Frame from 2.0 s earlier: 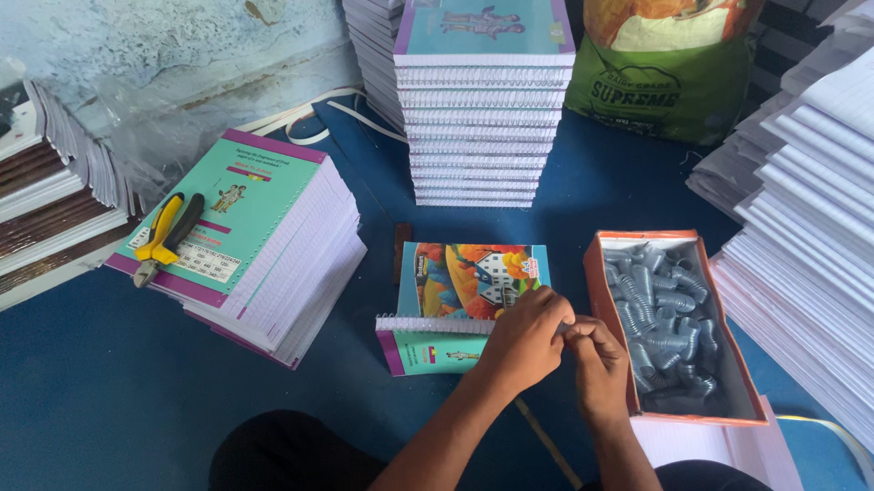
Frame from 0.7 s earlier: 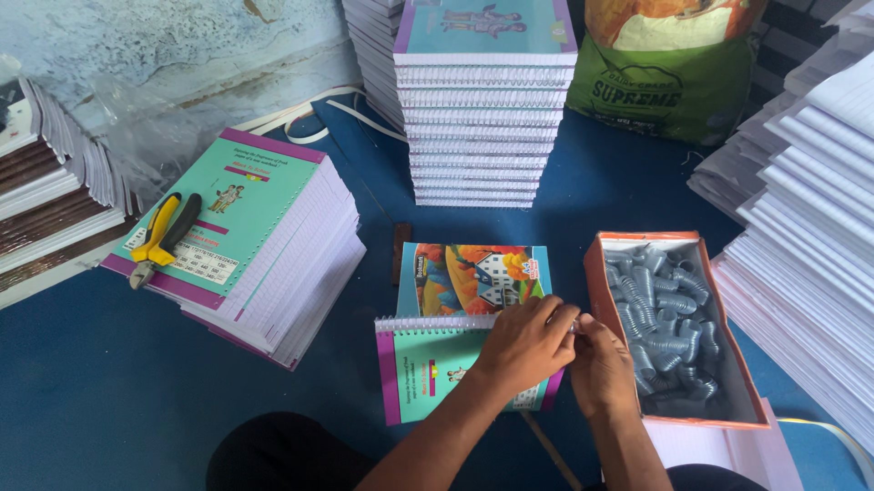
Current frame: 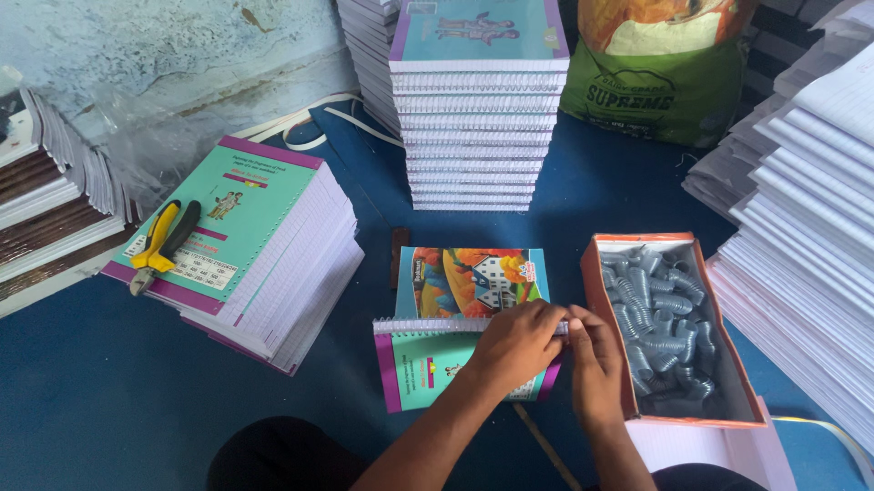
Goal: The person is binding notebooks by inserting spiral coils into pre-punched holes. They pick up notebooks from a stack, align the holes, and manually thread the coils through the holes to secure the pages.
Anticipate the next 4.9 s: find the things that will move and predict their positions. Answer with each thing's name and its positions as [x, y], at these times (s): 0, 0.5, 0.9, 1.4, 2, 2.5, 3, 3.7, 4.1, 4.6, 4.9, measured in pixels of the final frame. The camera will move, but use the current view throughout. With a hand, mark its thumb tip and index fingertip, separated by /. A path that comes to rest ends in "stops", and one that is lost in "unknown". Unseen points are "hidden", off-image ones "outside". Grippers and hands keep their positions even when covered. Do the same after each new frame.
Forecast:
teal spiral-bound notebook: [462, 360] [480, 358] [516, 354] [522, 340] [522, 384] [476, 355] [472, 356] [478, 350] [479, 349] [457, 348] [452, 347]
left hand: [562, 338]/[559, 315] [486, 342]/[484, 325] [516, 326]/[504, 308] [503, 267]/[502, 222] [479, 354]/[477, 326] [465, 348]/[462, 304] [429, 347]/[423, 317] [414, 351]/[404, 329] [429, 337]/[417, 306] [550, 343]/[552, 311] [561, 339]/[545, 319]
right hand: [577, 330]/[571, 315] [552, 344]/[554, 318] [585, 329]/[611, 326] [559, 335]/[522, 338] [546, 360]/[508, 357] [545, 362]/[551, 329] [556, 351]/[550, 328] [538, 343]/[547, 327] [537, 347]/[547, 330] [541, 350]/[547, 329] [544, 352]/[550, 318]

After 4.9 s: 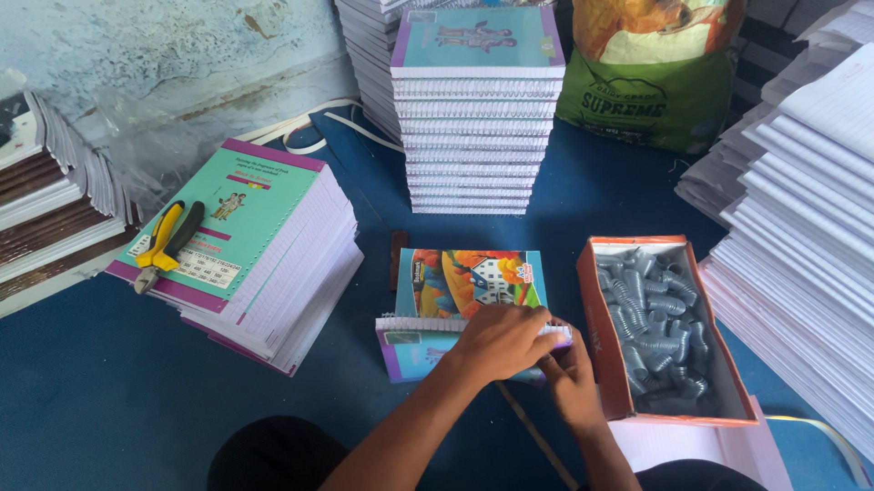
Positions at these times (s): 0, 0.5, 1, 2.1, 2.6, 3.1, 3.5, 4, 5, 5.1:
teal spiral-bound notebook: [451, 348] [453, 350] [457, 355] [465, 360] [465, 360] [464, 371] [464, 362] [460, 361] [485, 350] [496, 332]
left hand: [557, 340]/[542, 321] [558, 339]/[544, 329] [562, 341]/[559, 322] [567, 337]/[571, 321] [565, 335]/[566, 332] [562, 336]/[563, 331] [564, 339]/[559, 322] [553, 346]/[558, 310] [410, 351]/[407, 332] [416, 329]/[414, 312]
right hand: [541, 354]/[547, 320] [577, 342]/[568, 329] [577, 341]/[568, 334] [582, 332]/[573, 335] [585, 332]/[574, 331] [583, 331]/[572, 329] [580, 329]/[573, 328] [570, 326]/[559, 314] [546, 352]/[551, 332] [560, 333]/[566, 314]

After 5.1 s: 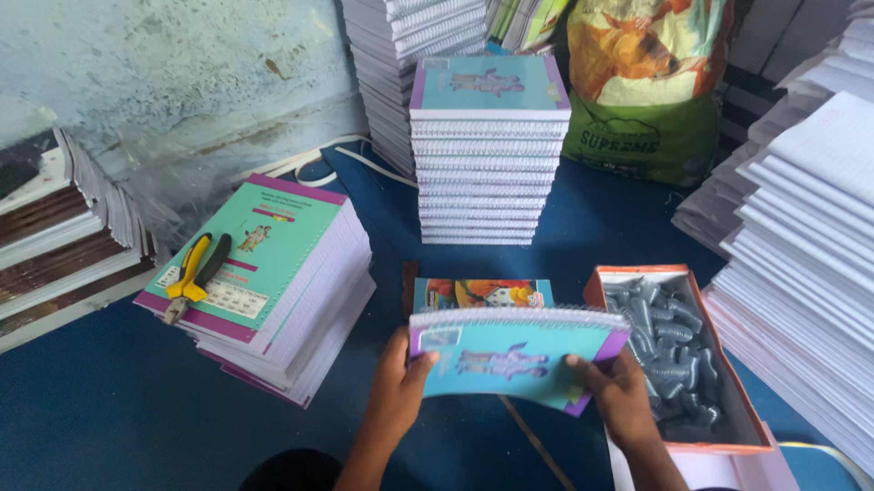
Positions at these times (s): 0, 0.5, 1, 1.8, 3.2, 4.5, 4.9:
teal spiral-bound notebook: [511, 359] [515, 307] [516, 306] [507, 304] [495, 295] [480, 82] [481, 85]
left hand: [433, 356]/[430, 338] [442, 313]/[424, 272] [459, 283]/[439, 241] [499, 280]/[502, 255] [362, 295]/[410, 292] [418, 82]/[410, 90] [420, 84]/[409, 88]
right hand: [573, 360]/[577, 341] [563, 323]/[569, 304] [562, 325]/[571, 306] [581, 305]/[579, 299] [568, 315]/[557, 294] [539, 71]/[538, 61] [540, 77]/[541, 69]

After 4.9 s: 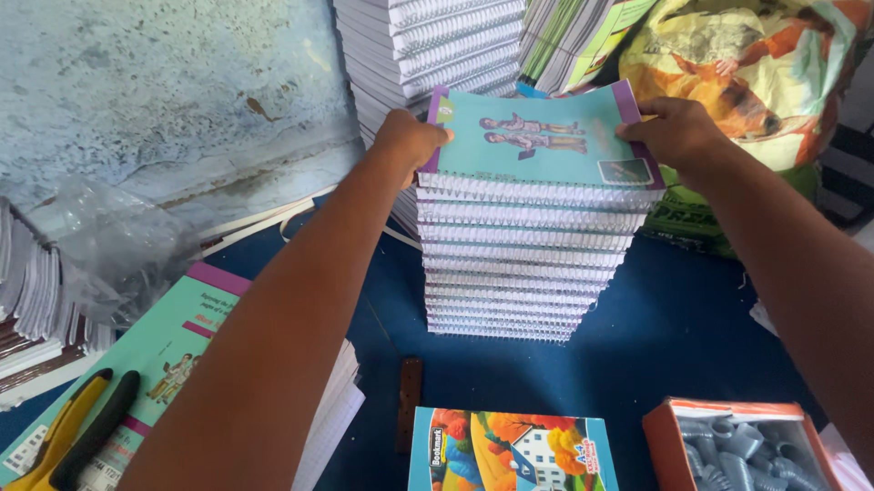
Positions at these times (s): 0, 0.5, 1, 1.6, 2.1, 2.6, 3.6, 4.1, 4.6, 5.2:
left hand: [453, 133]/[438, 136] [452, 144]/[437, 146] [438, 133]/[423, 163] [350, 294]/[341, 287] [276, 403]/[240, 355] [272, 398]/[241, 354] [271, 402]/[237, 365] [262, 393]/[238, 366] stops
right hand: [620, 131]/[621, 119] [612, 145]/[619, 136] [642, 130]/[648, 135] [629, 299]/[628, 306] [472, 406]/[473, 412] [394, 406]/[396, 414] [328, 391]/[325, 376] [320, 389]/[316, 374] [321, 367]/[339, 315] [318, 361]/[332, 312]

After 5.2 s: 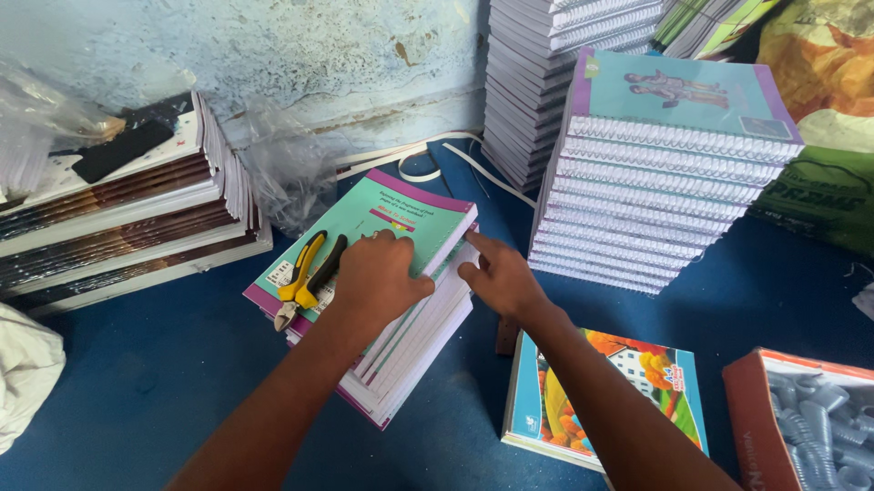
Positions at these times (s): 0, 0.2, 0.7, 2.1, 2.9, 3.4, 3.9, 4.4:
teal unbound punched notebook: [362, 256] [361, 255] [361, 256] [366, 256] [401, 256] [514, 293] [654, 364] [742, 402]
yellow and black pliers: [305, 282] [305, 282] [305, 282] [305, 282] [313, 264] [318, 267] [314, 288] [314, 288]
left hand: [426, 283]/[403, 264] [426, 283]/[403, 264] [426, 281]/[401, 264] [389, 272]/[399, 257] [333, 272]/[314, 244] [327, 284]/[320, 258] [627, 382]/[610, 354] [600, 320]/[639, 339]
right hand: [463, 270]/[470, 235] [458, 264]/[469, 231] [451, 256]/[459, 228] [411, 247]/[421, 253] [447, 262]/[454, 248] [569, 309]/[566, 291] [708, 371]/[710, 343] [751, 407]/[755, 350]

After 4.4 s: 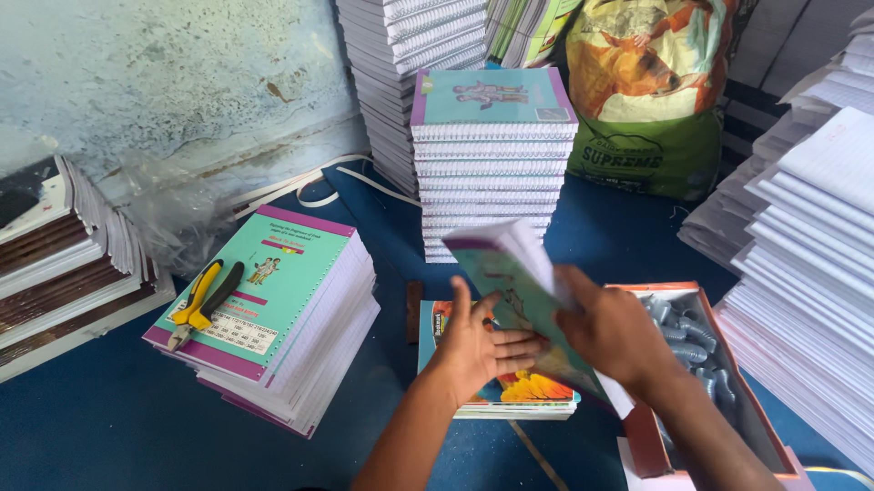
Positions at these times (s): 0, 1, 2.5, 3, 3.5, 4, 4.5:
teal unbound punched notebook: [535, 311] [489, 365] [521, 322] [519, 330] stops
left hand: [453, 281]/[499, 295] [416, 337]/[440, 351] [449, 344]/[451, 318] [444, 342]/[434, 312] stops
right hand: [558, 318]/[556, 277] [487, 422]/[462, 392] [578, 346]/[579, 322] [596, 339]/[583, 329] [598, 348]/[592, 331] [595, 342]/[586, 323] [596, 346]/[584, 330]

